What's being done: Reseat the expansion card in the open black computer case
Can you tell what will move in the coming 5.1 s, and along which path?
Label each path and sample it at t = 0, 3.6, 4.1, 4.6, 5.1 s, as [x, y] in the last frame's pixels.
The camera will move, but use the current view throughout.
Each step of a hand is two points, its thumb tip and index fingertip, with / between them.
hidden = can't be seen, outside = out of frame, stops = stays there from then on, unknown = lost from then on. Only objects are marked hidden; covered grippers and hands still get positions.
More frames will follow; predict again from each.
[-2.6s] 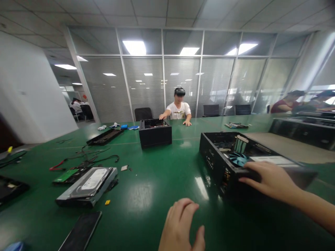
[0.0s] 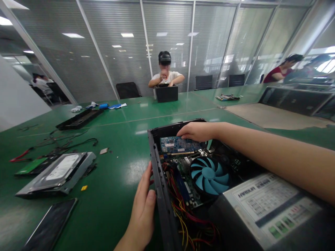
black computer case with teal fan: [222, 188] [143, 114] [164, 91] stops
black computer case with mesh vents and yellow-labelled power supply: [166, 93] [166, 93] [210, 119] [222, 140] [237, 187]
right hand: [183, 139]/[179, 142] [156, 126]/[158, 113] [200, 117]/[206, 109] [209, 156]/[219, 148] outside

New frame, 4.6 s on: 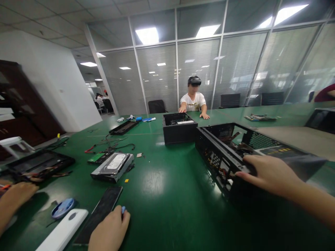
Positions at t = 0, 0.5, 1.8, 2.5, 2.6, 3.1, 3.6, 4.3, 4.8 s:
black computer case with mesh vents and yellow-labelled power supply: [251, 162] [330, 248] [270, 210] [255, 197] [254, 198] [249, 199] [242, 191] [271, 219] [294, 229]
red expansion card: [226, 139] [226, 139] [211, 160] [212, 165] [212, 165] [209, 152] [209, 157] [219, 160] [235, 165]
left hand: [126, 211]/[124, 221] [129, 208]/[123, 220] [207, 232]/[221, 227] [207, 228]/[220, 224] [206, 229]/[220, 224] [206, 228]/[218, 225] [208, 226]/[216, 223] [205, 233]/[218, 228] [211, 226]/[228, 223]
right hand: [235, 172]/[246, 168] outside/[234, 250] [215, 163]/[212, 159] [213, 160]/[203, 160] [214, 160]/[203, 160] [217, 151]/[207, 148] [214, 154]/[211, 154] unknown

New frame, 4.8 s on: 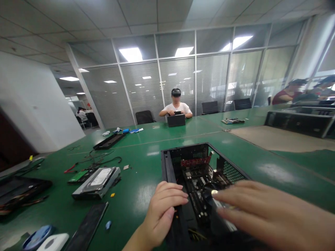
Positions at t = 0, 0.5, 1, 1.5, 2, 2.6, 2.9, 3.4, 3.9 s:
black computer case with teal fan: [176, 120] [176, 120] [176, 120] [213, 140] [216, 149] [216, 201] [212, 197] [207, 188] [203, 187]
black computer case with mesh vents and yellow-labelled power supply: [209, 192] [187, 182] [158, 135] [178, 119] stops
left hand: [177, 210]/[191, 207] [132, 193]/[140, 176] [158, 190]/[160, 177] [163, 192]/[164, 181] [165, 189]/[166, 180] [166, 222]/[178, 197] [166, 222]/[177, 199] [170, 222]/[176, 200] [167, 222]/[176, 200]

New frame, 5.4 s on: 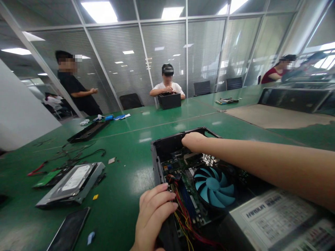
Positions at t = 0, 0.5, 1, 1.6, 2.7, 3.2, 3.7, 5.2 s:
black computer case with teal fan: [222, 193] [213, 195] [189, 170] [168, 100] stops
black computer case with mesh vents and yellow-labelled power supply: [170, 100] [170, 100] [170, 100] [170, 100] [216, 132] [224, 150] [232, 200] [223, 190]
blue expansion card: [181, 152] [183, 159] [183, 159] hidden hidden hidden hidden hidden
red expansion card: hidden hidden hidden hidden hidden [215, 126] [215, 126] [186, 158]
left hand: outside/[176, 209] outside/[178, 225] outside/[107, 191] [142, 194]/[145, 180] [153, 186]/[154, 177] [156, 185]/[157, 176] [152, 222]/[157, 180] [182, 217]/[188, 214]
right hand: [190, 149]/[187, 147] outside/[212, 227] [202, 196]/[188, 203] [152, 157]/[150, 152] [221, 139]/[222, 126] [216, 176]/[215, 152] outside [186, 154]/[182, 156]

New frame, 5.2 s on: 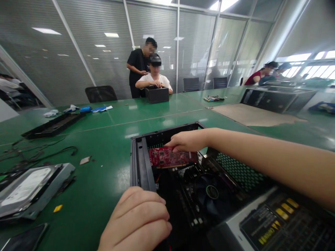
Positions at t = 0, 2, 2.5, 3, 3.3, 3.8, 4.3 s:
black computer case with teal fan: [158, 95] [158, 95] [158, 95] [158, 95] [158, 95] [195, 133] [231, 205]
black computer case with mesh vents and yellow-labelled power supply: [215, 195] [170, 202] [126, 113] [123, 101] stops
red expansion card: [173, 157] [147, 150] hidden hidden hidden hidden hidden
left hand: [165, 247]/[174, 235] outside/[85, 204] [131, 203]/[134, 190] [134, 193]/[136, 187] [133, 191]/[134, 186] [132, 190]/[132, 185] [131, 195]/[133, 182]

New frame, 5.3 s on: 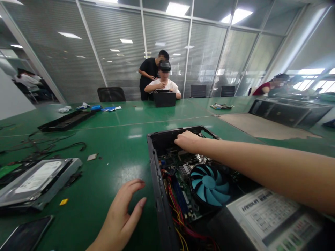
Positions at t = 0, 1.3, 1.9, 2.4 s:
blue expansion card: [178, 150] [178, 146] [177, 148] [180, 157]
left hand: [140, 201]/[145, 188] [141, 199]/[145, 187] [141, 197]/[144, 186] [135, 197]/[136, 185]
right hand: [182, 146]/[180, 146] [182, 142]/[179, 143] [183, 145]/[181, 144] [192, 165]/[188, 152]

